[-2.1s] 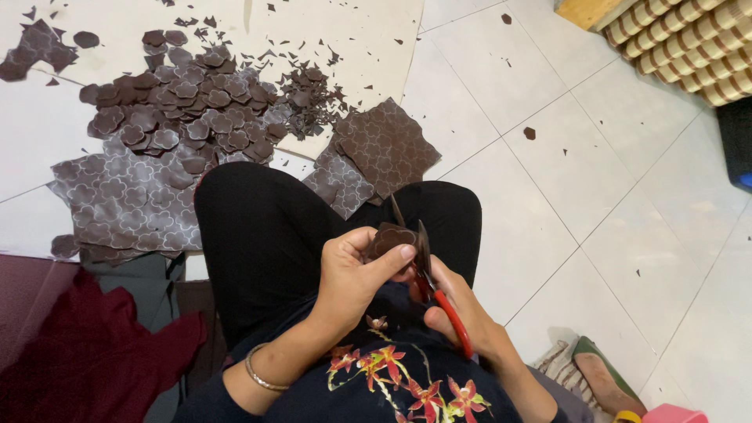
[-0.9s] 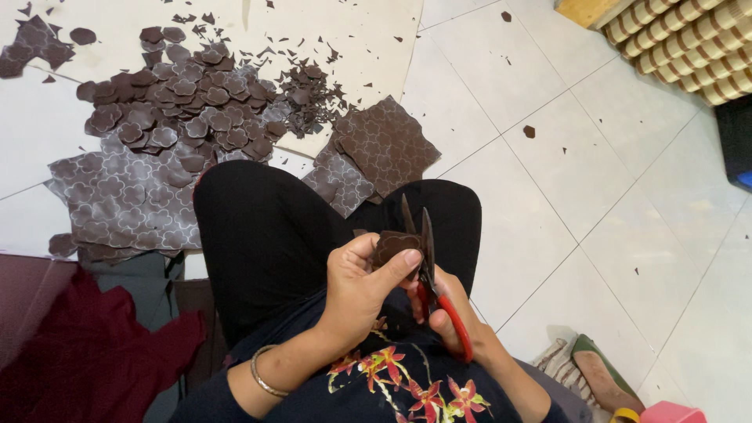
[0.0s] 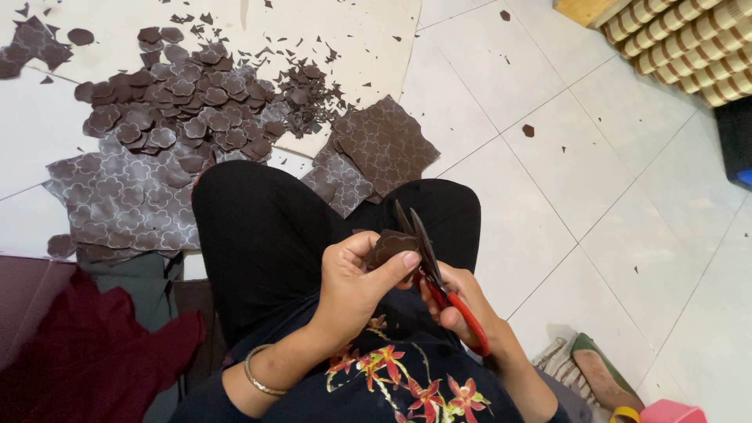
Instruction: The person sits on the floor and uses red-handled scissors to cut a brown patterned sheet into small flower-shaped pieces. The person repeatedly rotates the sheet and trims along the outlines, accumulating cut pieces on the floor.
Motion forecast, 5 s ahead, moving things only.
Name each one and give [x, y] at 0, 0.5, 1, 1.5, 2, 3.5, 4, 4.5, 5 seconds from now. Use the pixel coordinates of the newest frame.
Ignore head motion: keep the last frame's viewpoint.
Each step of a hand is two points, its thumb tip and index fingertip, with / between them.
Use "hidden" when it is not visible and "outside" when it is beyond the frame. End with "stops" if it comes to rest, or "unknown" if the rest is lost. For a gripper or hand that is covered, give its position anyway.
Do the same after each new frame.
red-handled scissors: [437, 284] [450, 275] [437, 283] [435, 285] [433, 288] [435, 290] [432, 286] [435, 287] [441, 287]
right hand: [458, 315]/[418, 288] [467, 311]/[434, 281] [458, 318]/[410, 259] [456, 321]/[416, 292] [461, 321]/[415, 293] [459, 322]/[430, 306] [459, 319]/[426, 300] [463, 319]/[428, 297] [469, 321]/[444, 304]

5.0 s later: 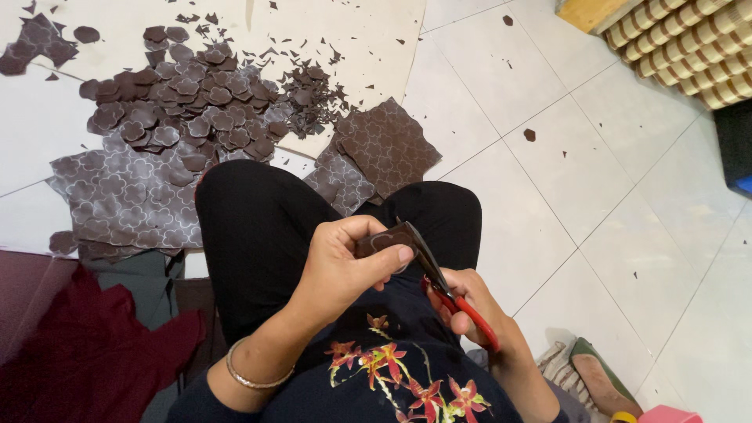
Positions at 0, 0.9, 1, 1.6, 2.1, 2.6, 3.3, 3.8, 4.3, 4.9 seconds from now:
small brown patterned piece: [387, 243] [390, 240] [390, 238] [391, 240] [395, 236] [392, 237] [393, 232] [393, 228] [394, 229] [393, 220]
left hand: [407, 251]/[397, 258] [408, 245]/[398, 254] [409, 244]/[397, 253] [411, 245]/[399, 254] [412, 242]/[405, 245] [409, 245]/[398, 253] [415, 240]/[408, 241] [413, 240]/[408, 237] [414, 242]/[410, 241] [412, 235]/[409, 233]
right hand: [470, 323]/[444, 306] [470, 320]/[447, 308] [468, 319]/[442, 307] [465, 318]/[438, 308] [465, 317]/[441, 307] [468, 320]/[439, 305] [460, 319]/[435, 300] [465, 317]/[441, 302] [461, 318]/[426, 298] [464, 312]/[437, 303]

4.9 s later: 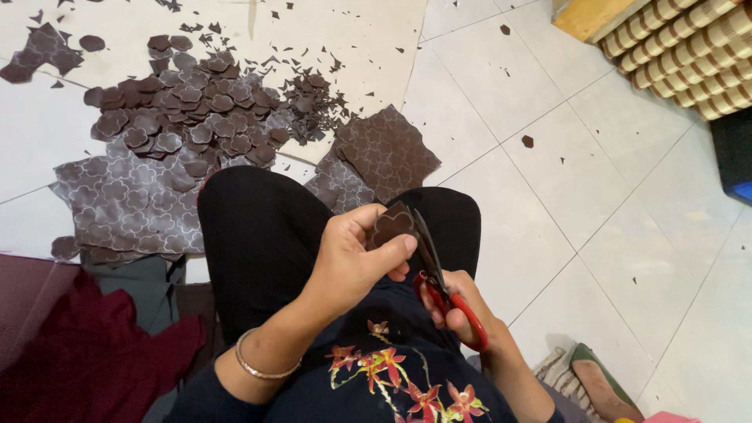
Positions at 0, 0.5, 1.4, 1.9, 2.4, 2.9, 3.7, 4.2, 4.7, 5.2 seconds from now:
small brown patterned piece: [392, 226] [393, 219] [399, 220] [403, 225] [404, 227] [401, 235] [408, 247] [408, 249] [407, 256] [408, 259]
left hand: [412, 240]/[408, 239] [408, 234]/[403, 234] [412, 234]/[405, 240] [416, 237]/[405, 248] [417, 240]/[406, 248] [412, 250]/[408, 246] [417, 257]/[408, 256] [415, 258]/[403, 261] [416, 262]/[406, 264] [415, 264]/[405, 266]
right hand: [464, 317]/[436, 308] [461, 314]/[436, 306] [461, 311]/[432, 307] [459, 312]/[426, 309] [462, 309]/[430, 310] [466, 317]/[423, 280] [462, 330]/[414, 293] [467, 333]/[410, 298] [464, 334]/[415, 299] [469, 331]/[417, 301]

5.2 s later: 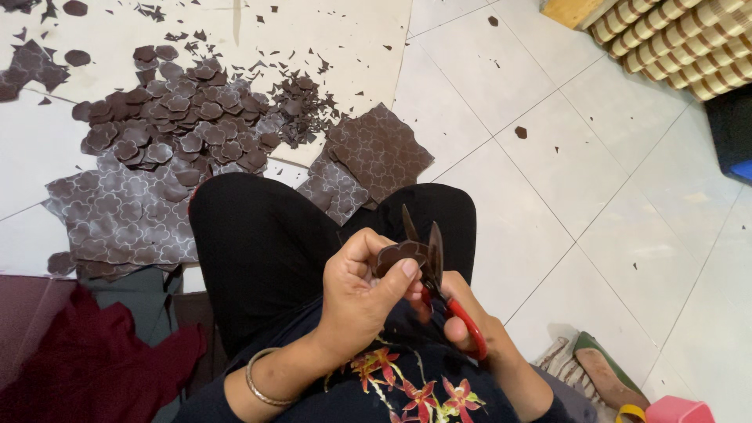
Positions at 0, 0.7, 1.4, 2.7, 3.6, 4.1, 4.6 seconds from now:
red-handled scissors: [436, 289] [439, 293] [436, 285] [430, 274] [496, 237] [487, 239] [486, 246]
small brown patterned piece: [402, 257] [394, 254] [400, 248] [397, 232] hidden hidden hidden
left hand: [409, 262]/[399, 264] [408, 261]/[397, 262] [409, 252]/[398, 257] [403, 239]/[398, 239] [335, 192]/[346, 185] [383, 316]/[396, 299] outside
right hand: [466, 326]/[416, 299] [472, 327]/[433, 310] [468, 320]/[414, 297] [455, 306]/[414, 290] [521, 239]/[467, 254] [510, 240]/[462, 257] [508, 248]/[460, 263]

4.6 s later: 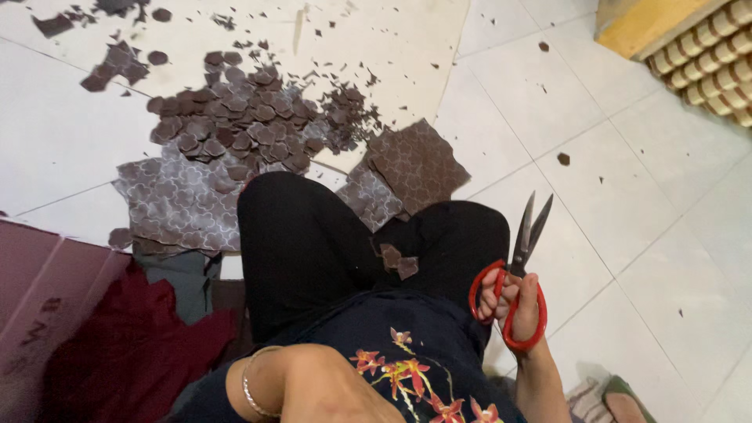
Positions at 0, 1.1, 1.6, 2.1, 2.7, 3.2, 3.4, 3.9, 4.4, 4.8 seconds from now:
red-handled scissors: [517, 270] [479, 268] [515, 273] [534, 321] [525, 295] [468, 286] [456, 292] [456, 297] stops
small brown patterned piece: [390, 255] [438, 268] [478, 274] [486, 305] [457, 284] [434, 260] [436, 258] [433, 263] [425, 265] [427, 267]
left hand: outside [430, 274]/[435, 268] [352, 260]/[354, 255] [421, 253]/[420, 271] [448, 292]/[444, 285] [433, 258]/[426, 258] [435, 261]/[427, 260] [436, 264]/[423, 263] [434, 269]/[424, 265] [438, 274]/[426, 267]
right hand: [541, 275]/[488, 284] [447, 282]/[449, 277] [471, 285]/[472, 276] [480, 320]/[496, 305] [468, 300]/[477, 281] [463, 319]/[440, 275] [461, 330]/[428, 291] [474, 338]/[421, 293] [482, 343]/[423, 299] [484, 351]/[431, 293]

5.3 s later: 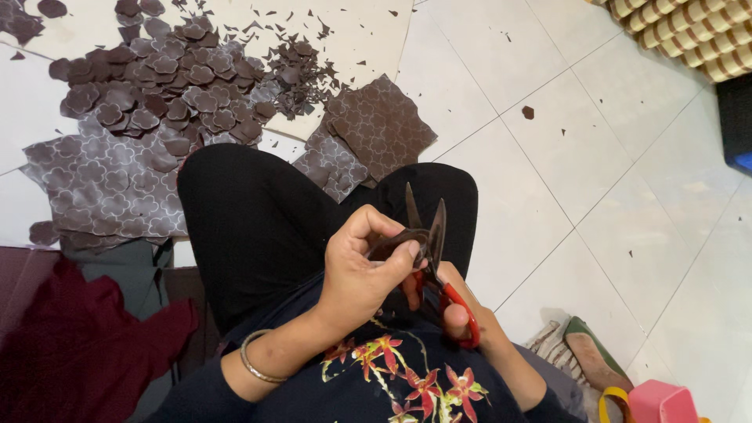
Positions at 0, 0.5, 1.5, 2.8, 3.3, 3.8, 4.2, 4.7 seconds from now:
red-handled scissors: [431, 270] [430, 270] [431, 271] [436, 271] [438, 271] [438, 270] [456, 246] [443, 261]
small brown patterned piece: [398, 244] [397, 244] [396, 243] [388, 231] [389, 228] [388, 230] [392, 230] [393, 222]
left hand: [411, 246]/[397, 240] [411, 246]/[397, 240] [413, 245]/[396, 239] [412, 239]/[400, 228] [410, 234]/[400, 222] [413, 239]/[402, 223] [410, 234]/[412, 218] [408, 232]/[409, 225]
right hand: [467, 315]/[400, 275] [462, 314]/[406, 262] [463, 319]/[406, 281] [465, 310]/[422, 282] [465, 312]/[413, 264] [470, 309]/[419, 279] [467, 292]/[430, 252] [460, 303]/[412, 255]

